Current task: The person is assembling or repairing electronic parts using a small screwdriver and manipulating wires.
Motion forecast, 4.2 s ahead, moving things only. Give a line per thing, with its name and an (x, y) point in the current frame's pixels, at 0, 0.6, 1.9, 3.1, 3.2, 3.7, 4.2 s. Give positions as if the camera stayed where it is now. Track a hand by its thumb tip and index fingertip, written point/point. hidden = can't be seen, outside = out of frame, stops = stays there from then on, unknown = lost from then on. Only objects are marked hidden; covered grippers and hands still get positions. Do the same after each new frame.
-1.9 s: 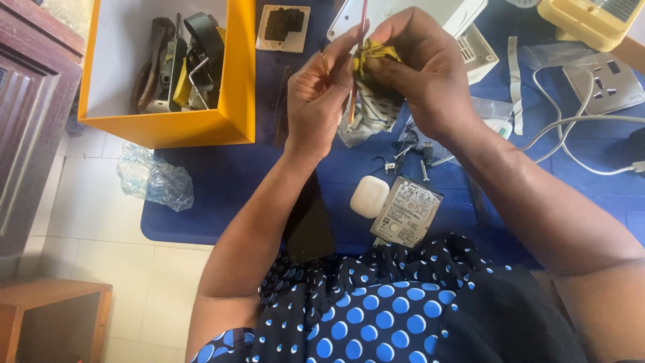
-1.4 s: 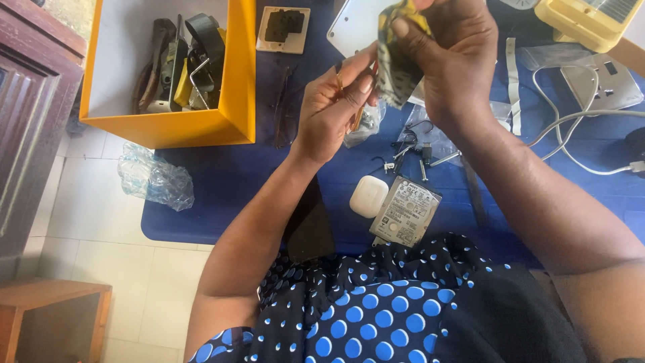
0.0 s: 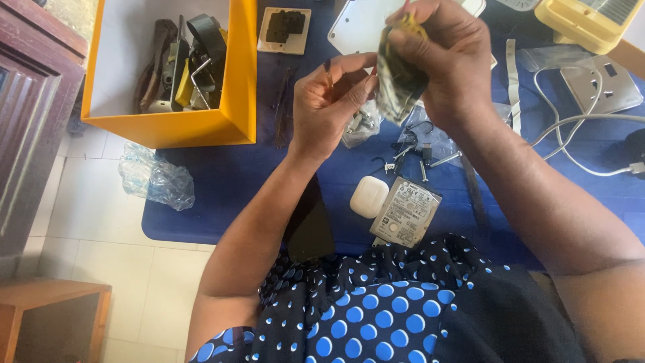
yellow and dark patterned cloth: (399, 71) (404, 68) (405, 52) (378, 82) (378, 83) (382, 95) (379, 89)
left hand: (368, 85)/(375, 63) (378, 90)/(373, 61) (361, 81)/(368, 60) (375, 93)/(359, 82) (373, 93)/(359, 82) (366, 99)/(362, 73) (365, 90)/(360, 78)
right hand: (400, 37)/(402, 36) (406, 28)/(409, 27) (412, 14)/(403, 1) (381, 76)/(375, 65) (379, 77)/(373, 66) (383, 80)/(380, 64) (383, 74)/(380, 71)

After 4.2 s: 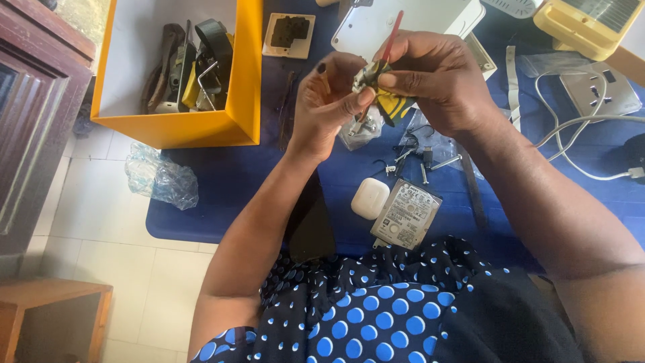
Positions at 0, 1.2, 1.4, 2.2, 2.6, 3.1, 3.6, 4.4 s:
yellow and dark patterned cloth: (383, 93) (362, 127) (367, 135) (388, 161) (388, 156) (389, 154) (426, 133) (414, 158)
red eyeglass arm with gold end: (379, 69) (334, 82) (345, 91) (371, 107) (326, 103) (321, 133) (336, 132) (327, 134)
dark eyeglass arm with gold trim: (324, 79) (288, 71) (301, 76) (334, 79) (320, 97) (341, 99) (338, 101) (333, 103)
left hand: (369, 93)/(364, 81) (323, 57)/(323, 53) (337, 68)/(339, 62) (356, 76)/(381, 83) (334, 59)/(343, 63) (336, 107)/(333, 97) (332, 105)/(331, 99) (331, 88)/(327, 85)
right hand: (387, 78)/(384, 75) (357, 117)/(351, 112) (366, 125)/(359, 120) (392, 149)/(386, 142) (394, 143)/(392, 136) (394, 144)/(394, 136) (439, 113)/(421, 109) (411, 163)/(404, 155)

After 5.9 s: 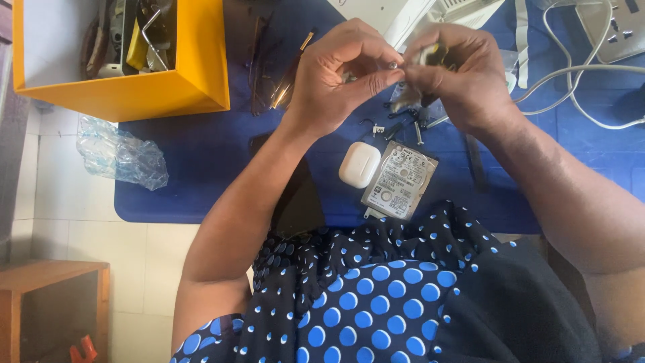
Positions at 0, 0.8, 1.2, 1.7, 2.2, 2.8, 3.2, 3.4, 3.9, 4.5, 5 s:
yellow and dark patterned cloth: (421, 79) (407, 72) (410, 71) (429, 67) (414, 69) (409, 77) (414, 72) (415, 71) (404, 61) (412, 79) (413, 73)
small silver screw: (396, 67) (386, 63) (384, 61) (392, 56) (394, 48) (398, 50) (401, 46) (401, 45) (394, 48) (401, 56) (398, 57)
left hand: (397, 78)/(393, 66) (385, 71)/(383, 62) (391, 73)/(388, 61) (389, 67)/(388, 54) (386, 60)/(392, 39) (388, 61)/(390, 50) (388, 60)/(393, 47) (388, 60)/(390, 48) (387, 57)/(388, 49) (395, 66)/(399, 57) (393, 66)/(392, 50)
right hand: (414, 74)/(411, 59) (403, 78)/(407, 69) (397, 77)/(403, 69) (408, 68)/(414, 65) (435, 53)/(406, 47) (407, 63)/(410, 57) (420, 49)/(423, 39) (426, 44)/(424, 35) (414, 66)/(404, 35) (412, 59)/(415, 56) (417, 53)/(418, 49)

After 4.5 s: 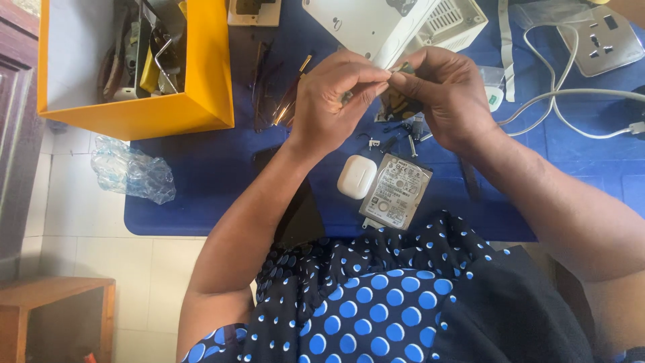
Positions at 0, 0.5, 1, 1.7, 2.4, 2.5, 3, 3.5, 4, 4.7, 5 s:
yellow and dark patterned cloth: (401, 96) (401, 91) (403, 96) (405, 94) (395, 104) (396, 104) (388, 94) (381, 89) (389, 89) (388, 89) (391, 80)
small silver screw: (390, 76) (387, 76) (385, 69) (387, 70) (385, 73) (387, 73) (381, 71) (374, 63) (374, 77) (375, 75) (365, 63)
left hand: (384, 85)/(387, 77) (382, 85)/(380, 71) (373, 77)/(374, 70) (375, 78)/(377, 72) (377, 80)/(382, 69) (379, 82)/(384, 68) (374, 75)/(378, 64) (370, 73)/(374, 57) (376, 80)/(376, 67) (372, 79)/(380, 66) (363, 68)/(366, 57)
right hand: (401, 78)/(403, 76) (404, 73)/(405, 69) (410, 70)/(405, 71) (413, 64)/(408, 66) (396, 82)/(396, 68) (398, 80)/(398, 68) (392, 90)/(393, 76) (383, 98)/(382, 67) (399, 78)/(394, 63) (398, 77)/(386, 69) (400, 72)/(397, 60)

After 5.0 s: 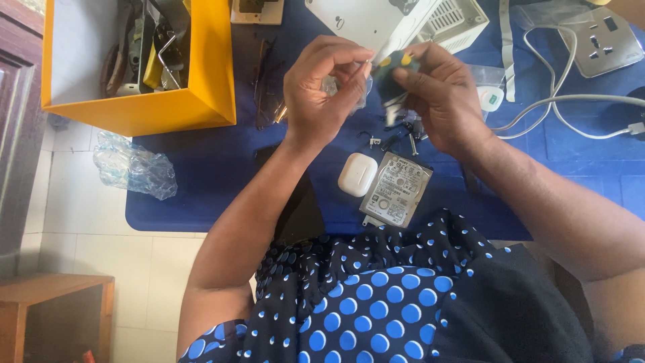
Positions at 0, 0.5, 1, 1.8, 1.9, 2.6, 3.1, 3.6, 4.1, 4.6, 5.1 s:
yellow and dark patterned cloth: (393, 81) (390, 74) (395, 77) (397, 81) (397, 80) (395, 80) (390, 85) (388, 96) (390, 89) (392, 81) (400, 76)
small silver screw: (368, 64) (376, 71) (385, 77) (389, 78) (389, 80) (387, 72) (387, 72) (387, 71) (374, 72) (356, 65) hidden
left hand: (366, 68)/(369, 57) (375, 79)/(374, 63) (381, 82)/(380, 69) (387, 84)/(387, 69) (388, 87)/(387, 69) (378, 82)/(385, 63) (378, 80)/(384, 66) (382, 81)/(387, 65) (363, 68)/(364, 58) (358, 69)/(359, 57) (351, 88)/(350, 80)
right hand: (402, 72)/(400, 60) (399, 82)/(384, 58) (403, 75)/(396, 64) (401, 77)/(407, 65) (403, 75)/(406, 64) (396, 81)/(402, 69) (401, 74)/(398, 69) (390, 99)/(399, 78) (398, 88)/(408, 72) (402, 79)/(415, 62) (408, 75)/(422, 59)

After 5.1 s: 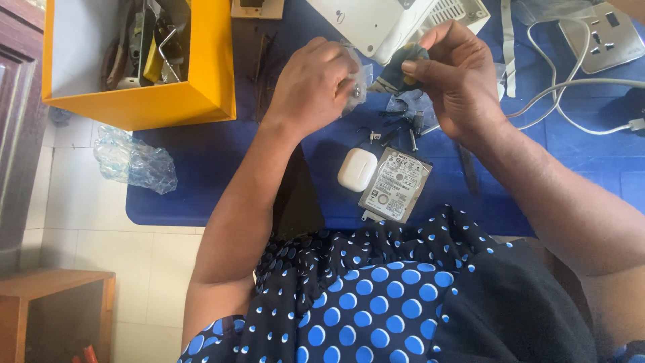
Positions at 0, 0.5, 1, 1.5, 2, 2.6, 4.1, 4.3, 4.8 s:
yellow and dark patterned cloth: (401, 69) (428, 85) (438, 111) (414, 111) (420, 91) (426, 89) (394, 117) (392, 127) (383, 124)
long silver screw: (429, 129) (429, 129) (425, 133) (411, 126) (399, 120) (398, 125) hidden hidden hidden
short silver bolt: (413, 139) (413, 139) (413, 139) (384, 133) (378, 137) (378, 137) (378, 137) (378, 137) (377, 144)
left hand: (351, 82)/(350, 73) (384, 100)/(378, 93) (390, 142)/(383, 128) (384, 123)/(374, 112) (374, 90)/(373, 83) (380, 98)/(377, 87) (372, 91)/(370, 82) stops
right hand: (409, 68)/(425, 51) (418, 104)/(408, 104) (437, 132)/(431, 126) (404, 124)/(396, 115) (410, 96)/(402, 88) (408, 110)/(410, 87) (381, 125)/(377, 115) (383, 136)/(367, 124) (377, 138)/(371, 121)

